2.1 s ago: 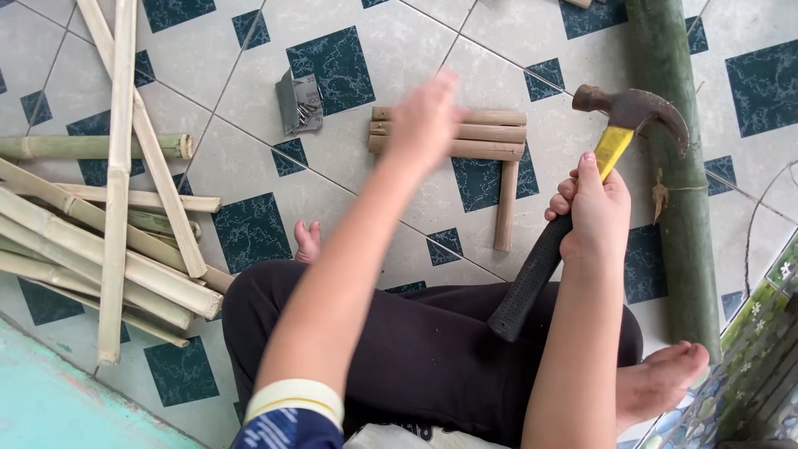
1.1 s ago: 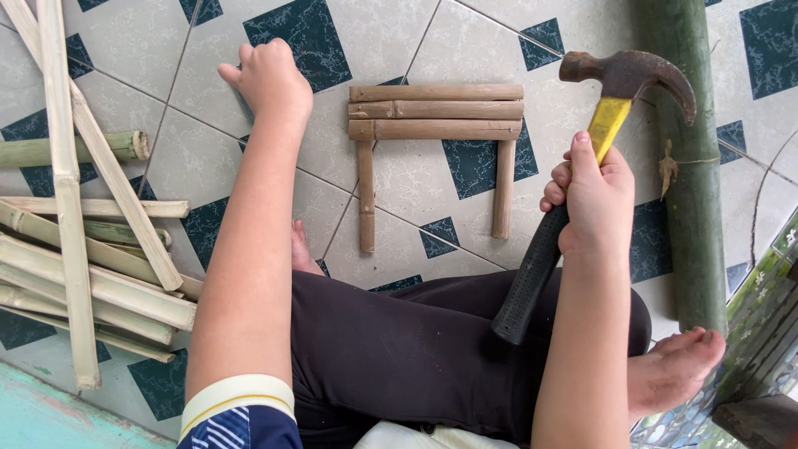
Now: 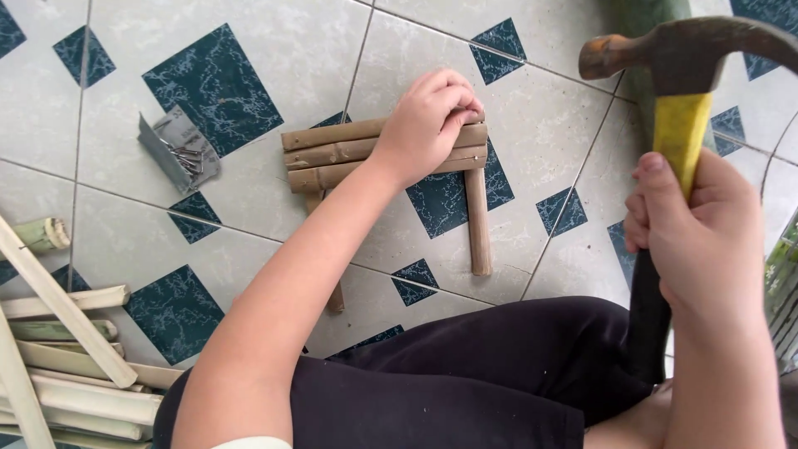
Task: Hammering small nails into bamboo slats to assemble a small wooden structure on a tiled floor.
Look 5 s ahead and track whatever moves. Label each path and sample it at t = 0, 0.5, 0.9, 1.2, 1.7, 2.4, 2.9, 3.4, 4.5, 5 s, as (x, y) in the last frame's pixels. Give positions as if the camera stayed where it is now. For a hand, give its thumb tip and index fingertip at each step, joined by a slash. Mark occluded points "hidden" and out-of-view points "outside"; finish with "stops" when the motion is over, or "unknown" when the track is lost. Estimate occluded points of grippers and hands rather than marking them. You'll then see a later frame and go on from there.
claw hammer with yellow and black handle: (676, 152) (633, 157) (609, 158) (605, 157) (582, 158) (558, 156) (548, 163) (545, 165) (540, 184) (540, 185)
small metal nail: (479, 117) (478, 119) (478, 118) (474, 116) (472, 116) (465, 123) (459, 125) (458, 127) (457, 127) hidden
left hand: (467, 112)/(474, 116) (467, 115)/(468, 120) (468, 116)/(471, 120) (466, 117)/(466, 120) (465, 116)/(467, 118) (463, 118)/(456, 123) (459, 119)/(447, 125) (456, 125)/(451, 126) stops
right hand: (649, 154)/(641, 168) (610, 169)/(606, 177) (580, 168)/(594, 178) (582, 171)/(591, 178) (565, 173)/(574, 183) (543, 169)/(555, 176) (539, 178)/(558, 177) (537, 182)/(554, 193) (537, 189)/(541, 173) (536, 193)/(548, 187)

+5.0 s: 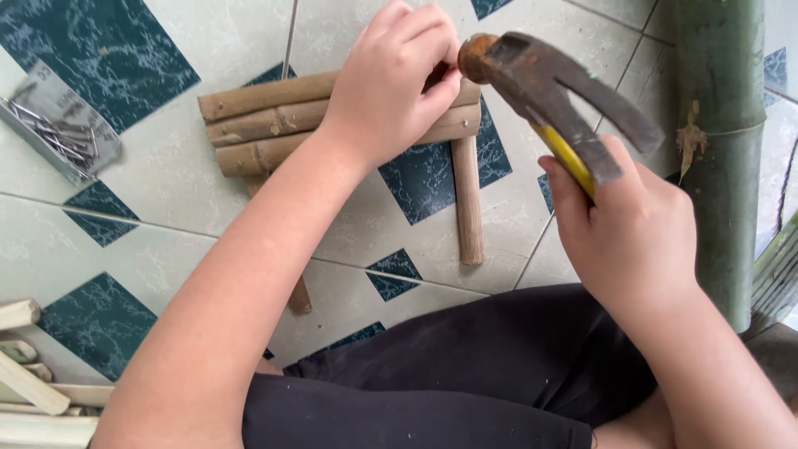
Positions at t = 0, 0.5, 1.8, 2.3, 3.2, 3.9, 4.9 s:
left hand: (454, 65)/(448, 68) (450, 64)/(448, 68) (448, 59)/(440, 71) (453, 61)/(443, 73) (448, 60)/(439, 72) (451, 59)/(443, 70) (398, 36)/(426, 46)
right hand: (560, 163)/(579, 155) (559, 163)/(570, 146) (552, 161)/(570, 139) (541, 161)/(565, 156) (547, 160)/(564, 157) (553, 156)/(577, 140) (563, 158)/(578, 129)

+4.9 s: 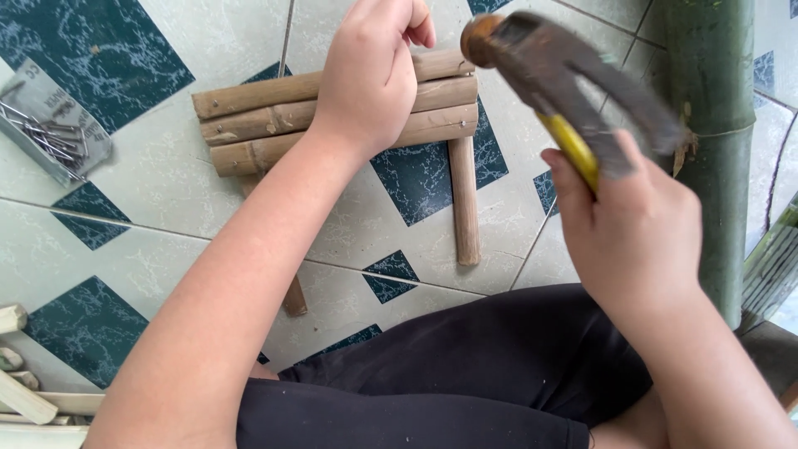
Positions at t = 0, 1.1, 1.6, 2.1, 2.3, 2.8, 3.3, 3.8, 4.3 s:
claw hammer with yellow and black handle: (575, 146) (600, 136) (599, 109) (582, 97) (580, 98) (581, 97) (597, 136) (580, 125) (615, 47)
left hand: (398, 33)/(426, 43) (396, 37)/(416, 49) (398, 35)/(417, 43) (396, 37)/(423, 43) (399, 34)/(426, 45) (389, 35)/(409, 47) (405, 53)/outside (406, 55)/(415, 29) (399, 57)/(413, 31)
right hand: (564, 155)/(580, 126) (575, 146)/(604, 134) (579, 128)/(615, 162) (563, 121)/(597, 151) (553, 123)/(595, 148) (564, 124)/(598, 160) (574, 147)/(599, 178) (563, 143)/(594, 170) (594, 80)/(632, 115)

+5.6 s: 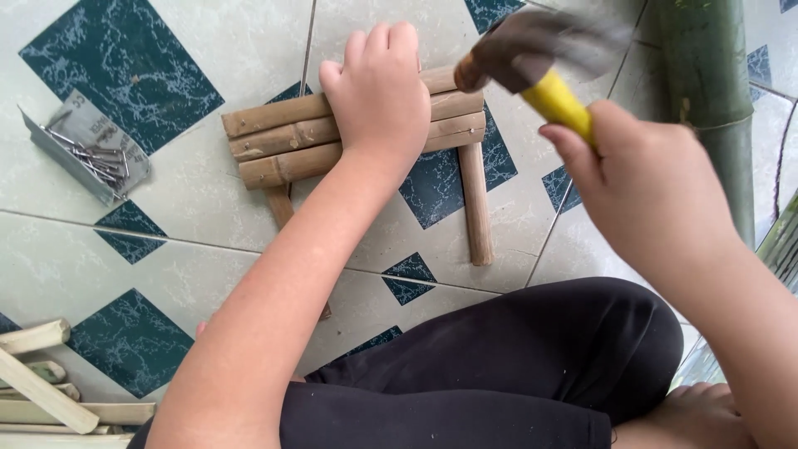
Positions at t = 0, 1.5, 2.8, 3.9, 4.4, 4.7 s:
claw hammer with yellow and black handle: (564, 107) (568, 98) (670, 225) stops
bamboo slat frame with two legs: (357, 130) (351, 111) (382, 174) stops
left hand: (394, 64)/(409, 58) (398, 46)/(409, 54) (414, 284)/(402, 259) (403, 270)/(393, 230) (408, 257)/(391, 227) (411, 256)/(391, 230)
right hand: (556, 130)/(594, 154) (564, 121)/(594, 102) (436, 287)/(468, 304) (411, 293)/(433, 285) (404, 289)/(424, 272) (404, 291)/(425, 275)

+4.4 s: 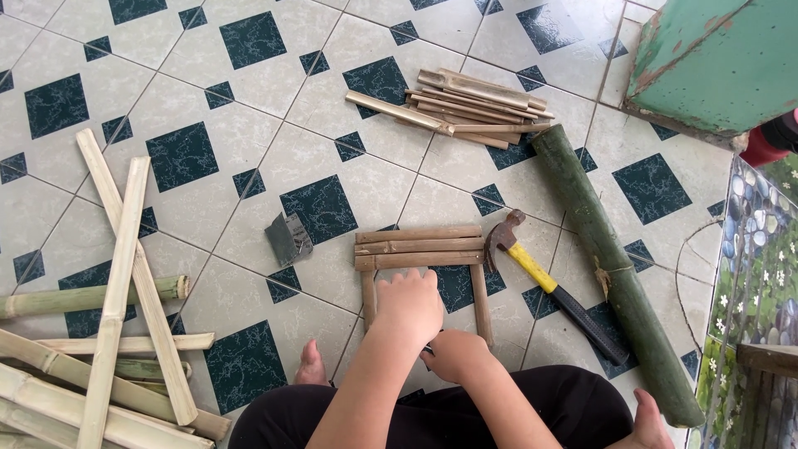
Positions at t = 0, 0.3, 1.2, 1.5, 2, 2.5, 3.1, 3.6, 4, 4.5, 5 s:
left hand: (430, 298)/(422, 288) (432, 296)/(422, 289) (432, 291)/(424, 285) (430, 291)/(422, 284) (426, 285)/(415, 276) (414, 279)/(403, 276) (416, 281)/(402, 279) (415, 280)/(402, 278) (415, 284)/(402, 274) (435, 280)/(438, 230) (410, 256)/(417, 205)
right hand: (427, 355)/(440, 351) (427, 357)/(441, 355) (427, 353)/(442, 353) (427, 353)/(445, 357) (424, 356)/(442, 359) (429, 356)/(449, 362) (429, 352)/(449, 357) (424, 347)/(443, 355) (423, 349)/(437, 353) (421, 356)/(435, 361) (442, 363)/(444, 377)

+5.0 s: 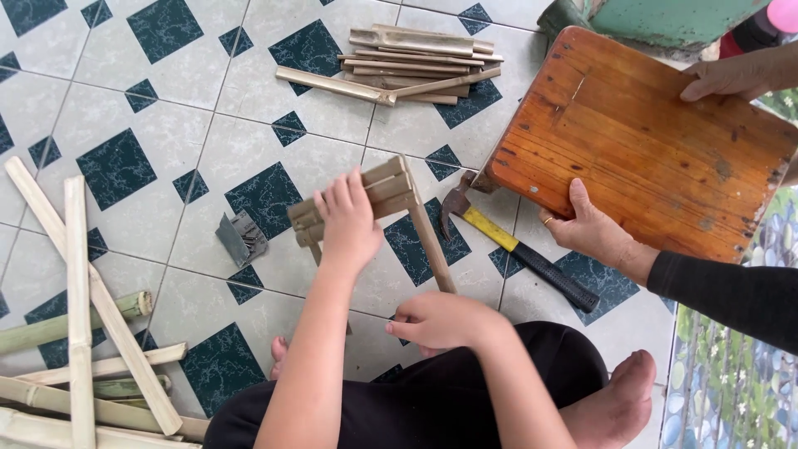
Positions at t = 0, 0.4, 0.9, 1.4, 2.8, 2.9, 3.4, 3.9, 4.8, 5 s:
bamboo slat frame with two legs: (354, 206) (320, 183) (337, 185) (302, 189) (342, 191) (392, 183) (379, 233) (364, 229) stops
left hand: (364, 221)/(360, 166) (328, 174)/(291, 130) (352, 180)/(304, 133) (320, 181)/(252, 147) (350, 186)/(327, 126) (377, 202)/(359, 136) (393, 247)/(393, 194) (386, 252)/(391, 197) (373, 247)/(375, 198) (366, 247)/(372, 198)
right hand: (399, 324)/(408, 337) (452, 279)/(404, 268) (421, 284)/(359, 251) (445, 237)/(400, 203) (474, 207)/(438, 196) (472, 205)/(439, 201) (433, 232)/(447, 213) (428, 248)/(438, 222) (417, 249)/(425, 227) (415, 249)/(422, 226)

